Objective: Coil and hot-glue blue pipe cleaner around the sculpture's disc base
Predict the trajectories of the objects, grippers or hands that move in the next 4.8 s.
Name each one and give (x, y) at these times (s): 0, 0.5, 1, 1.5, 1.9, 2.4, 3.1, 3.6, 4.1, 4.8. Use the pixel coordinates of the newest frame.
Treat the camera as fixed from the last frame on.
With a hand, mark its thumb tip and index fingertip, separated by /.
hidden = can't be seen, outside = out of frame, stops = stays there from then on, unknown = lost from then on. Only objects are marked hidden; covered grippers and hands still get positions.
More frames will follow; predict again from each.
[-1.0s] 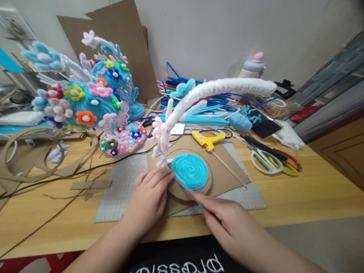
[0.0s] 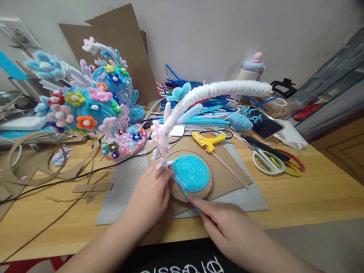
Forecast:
blue pipe cleaner strand: (186, 194) (186, 194) (184, 188) (183, 189) (183, 188) (182, 188) (183, 189) (197, 203) (196, 196) (196, 194)
left hand: (164, 183)/(175, 175) (164, 184)/(175, 175) (178, 181)/(176, 176) (179, 182)/(176, 176) (170, 178)/(176, 176) (168, 181)/(175, 175) (167, 183)/(175, 175) (170, 193)/(184, 188) (179, 201)/(190, 195) (181, 200)/(189, 194)
right hand: (206, 216)/(186, 201) (207, 216)/(187, 200) (207, 216)/(186, 192) (206, 214)/(186, 191) (205, 215)/(187, 193) (200, 211)/(187, 192) (199, 209)/(190, 200) (204, 211)/(199, 206) (213, 199)/(197, 198) (215, 193)/(201, 197)

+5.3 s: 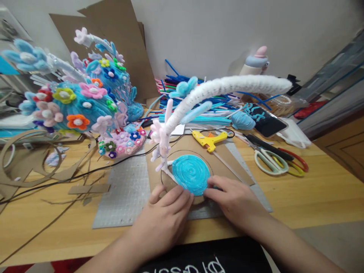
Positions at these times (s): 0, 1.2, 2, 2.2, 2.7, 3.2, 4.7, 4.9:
white arched pipe-cleaner sculpture with blue disc base: (191, 174) (191, 174) (191, 173) (190, 174) (191, 174) (191, 174) (185, 179) (185, 180)
blue pipe cleaner strand: (199, 194) (205, 191) (209, 185) (211, 188) (209, 183) (214, 174) (207, 202) (207, 202)
left hand: (187, 210)/(195, 198) (194, 213)/(198, 198) (197, 215)/(199, 197) (198, 215)/(201, 196) (199, 215)/(201, 196) (190, 212)/(199, 196) (160, 174)/(164, 163) (161, 187)/(169, 176)
right hand: (214, 189)/(207, 197) (217, 185)/(208, 191) (217, 180)/(215, 183) (220, 183)/(219, 188) (214, 176)/(213, 179) (210, 173)/(198, 158) (198, 199)/(198, 176) (197, 200)/(198, 178)

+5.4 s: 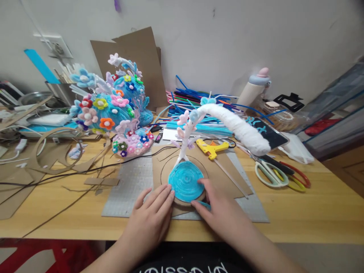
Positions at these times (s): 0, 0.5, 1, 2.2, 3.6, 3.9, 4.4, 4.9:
blue pipe cleaner strand: (205, 205) (204, 208) (215, 224) (219, 219) (216, 216) stops
yellow hot glue gun: (212, 148) (212, 148) (212, 148) (209, 148) hidden (227, 201) (226, 203) (231, 199)
left hand: (171, 207)/(178, 194) (177, 213)/(182, 198) (178, 218)/(185, 202) (187, 218)/(192, 202) (183, 216)/(191, 201) stops
right hand: (196, 199)/(197, 183) (202, 213)/(198, 206) (215, 190)/(213, 194) (224, 150)/(213, 144) unknown

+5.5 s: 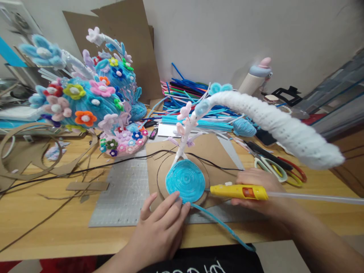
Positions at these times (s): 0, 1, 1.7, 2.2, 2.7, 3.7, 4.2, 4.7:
blue pipe cleaner strand: (220, 222) (220, 222) (221, 222) (221, 223) (221, 222) (221, 222) (221, 222) (212, 208)
yellow hot glue gun: (239, 192) (235, 173) (219, 159) (221, 159) (224, 159) (239, 168) (222, 145) (231, 152)
right hand: (229, 203)/(241, 194) (228, 179)/(231, 175) (211, 163)/(211, 164) unknown

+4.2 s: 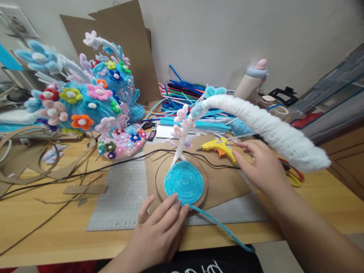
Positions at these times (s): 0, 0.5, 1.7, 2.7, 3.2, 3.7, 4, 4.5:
white arched pipe-cleaner sculpture with blue disc base: (184, 182) (184, 182) (185, 183) (185, 182) (182, 185) (172, 198) (171, 197) (176, 178)
blue pipe cleaner strand: (219, 224) (210, 210) (205, 185) (209, 175) (203, 178) (191, 201) (191, 206) (191, 206)
yellow hot glue gun: (220, 146) (235, 157) stops
left hand: (180, 223)/(190, 208) (180, 224)/(191, 209) (192, 227)/(196, 207) (198, 218)/(198, 192) (160, 182)/(150, 165) (155, 160)/(156, 150) (143, 209)/(137, 182) (163, 172)/(158, 153)
right hand: (232, 153)/(233, 147) (228, 215)/(221, 218) (207, 179)/(205, 180) (207, 181)/(200, 172) (202, 189)/(195, 169) (189, 215)/(198, 187) (191, 216)/(195, 187) (194, 213)/(200, 197)

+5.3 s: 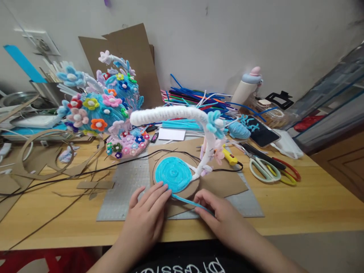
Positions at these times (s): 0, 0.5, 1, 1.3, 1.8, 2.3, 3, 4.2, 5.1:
blue pipe cleaner strand: (191, 202) (185, 196) (186, 195) (184, 193) (185, 192) (184, 191) (190, 188) (194, 182) (200, 182)
left hand: (157, 208)/(174, 193) (156, 210)/(175, 196) (166, 208)/(175, 195) (163, 206)/(170, 191) (161, 204)/(168, 189) (173, 210)/(176, 196) (172, 208)/(176, 196) (188, 207)/(186, 193) (186, 182)/(189, 184)
right hand: (197, 208)/(195, 207) (199, 197)/(192, 201) (192, 202)/(176, 197) (191, 200)/(176, 198) (185, 197)/(179, 198) (192, 197)/(181, 196) (215, 189)/(197, 185) (199, 180)/(199, 182) (196, 180)/(197, 181)

